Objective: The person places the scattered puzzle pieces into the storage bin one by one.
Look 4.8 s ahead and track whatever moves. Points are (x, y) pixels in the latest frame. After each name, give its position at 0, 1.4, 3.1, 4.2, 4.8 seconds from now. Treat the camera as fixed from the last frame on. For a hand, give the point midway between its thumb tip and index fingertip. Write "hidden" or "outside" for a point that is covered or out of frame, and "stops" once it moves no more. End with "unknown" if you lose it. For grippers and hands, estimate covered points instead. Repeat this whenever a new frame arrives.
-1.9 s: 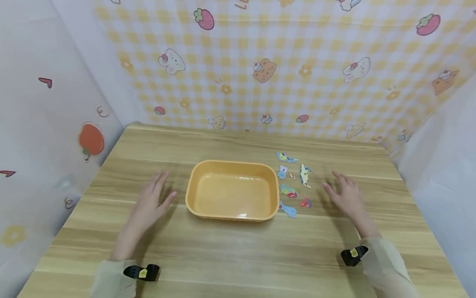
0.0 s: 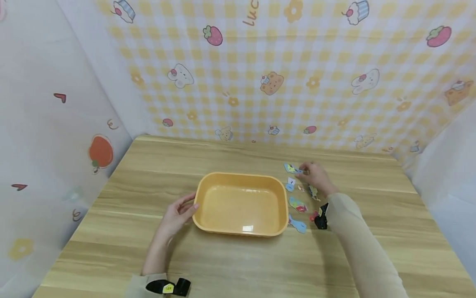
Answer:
blue and yellow puzzle piece: (293, 169) (286, 165) (224, 192) stops
right hand: (297, 173) (290, 169) (228, 188) (238, 180) (275, 174)

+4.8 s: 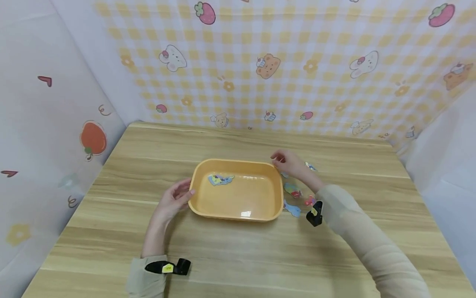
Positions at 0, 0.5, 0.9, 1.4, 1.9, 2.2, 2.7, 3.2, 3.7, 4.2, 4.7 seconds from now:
long pale yellow puzzle piece: (310, 166) (310, 166) (307, 174) (308, 172) (307, 165) (301, 162) (283, 157) (256, 167) (247, 181) (246, 183) (250, 184)
right hand: (271, 160) (303, 164) (309, 171) (305, 170) (307, 162) (300, 157) (281, 151) (254, 162) (244, 177) (242, 179) (240, 178)

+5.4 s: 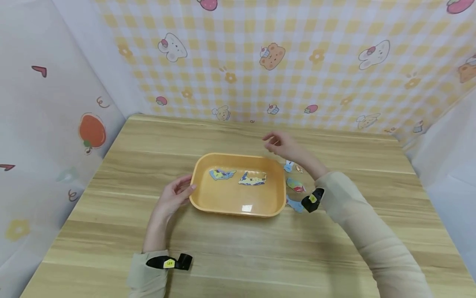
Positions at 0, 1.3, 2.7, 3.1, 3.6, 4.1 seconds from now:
lavender and blue puzzle piece: (289, 166) (287, 162) (280, 152) (271, 150) (245, 159) (218, 183)
right hand: (262, 145) (285, 161) (279, 149) (268, 147) (240, 158) (215, 181)

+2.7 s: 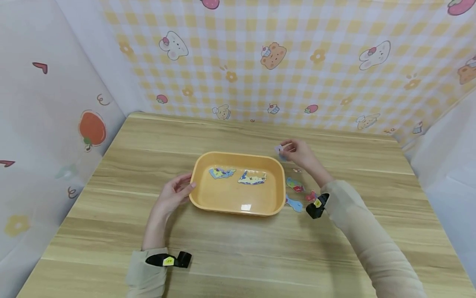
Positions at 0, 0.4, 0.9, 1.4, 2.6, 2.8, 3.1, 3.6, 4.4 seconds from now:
lavender and blue puzzle piece: (280, 151) (271, 150) (245, 158) (217, 181) (214, 184) stops
right hand: (279, 149) (268, 146) (240, 157) (215, 180) (219, 165) (232, 157) (258, 149) (294, 166) (294, 172)

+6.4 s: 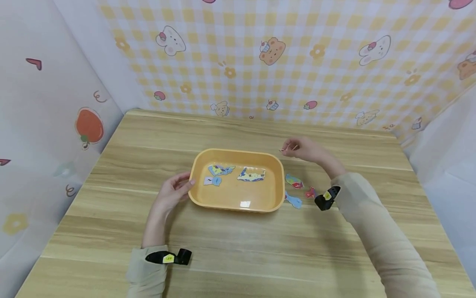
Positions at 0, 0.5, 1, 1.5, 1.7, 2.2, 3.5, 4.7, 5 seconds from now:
tiny orange and white puzzle piece: (283, 151) (245, 166) (229, 177) stops
green and red puzzle piece: (295, 181) (295, 181) (295, 181) (295, 181) (295, 181) (295, 181) (295, 181) (296, 170) (293, 158)
right hand: (281, 153) (244, 167) (229, 178) (224, 177) (225, 173) (230, 173) (285, 160) (294, 171) (291, 157)

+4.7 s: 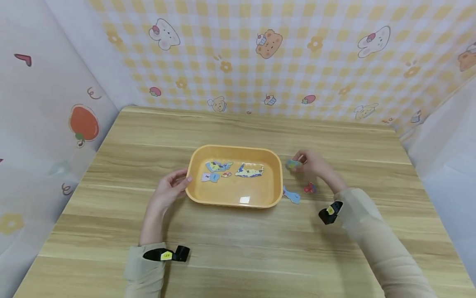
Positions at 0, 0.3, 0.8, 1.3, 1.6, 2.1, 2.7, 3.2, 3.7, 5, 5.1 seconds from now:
green and red puzzle piece: (294, 166) (290, 153) (262, 148) (242, 161) (239, 166) (233, 177) (232, 184) stops
right hand: (292, 167) (289, 153) (262, 146) (242, 161) (239, 166) (232, 176) (230, 181) (229, 179) (236, 166) (305, 182) (306, 186)

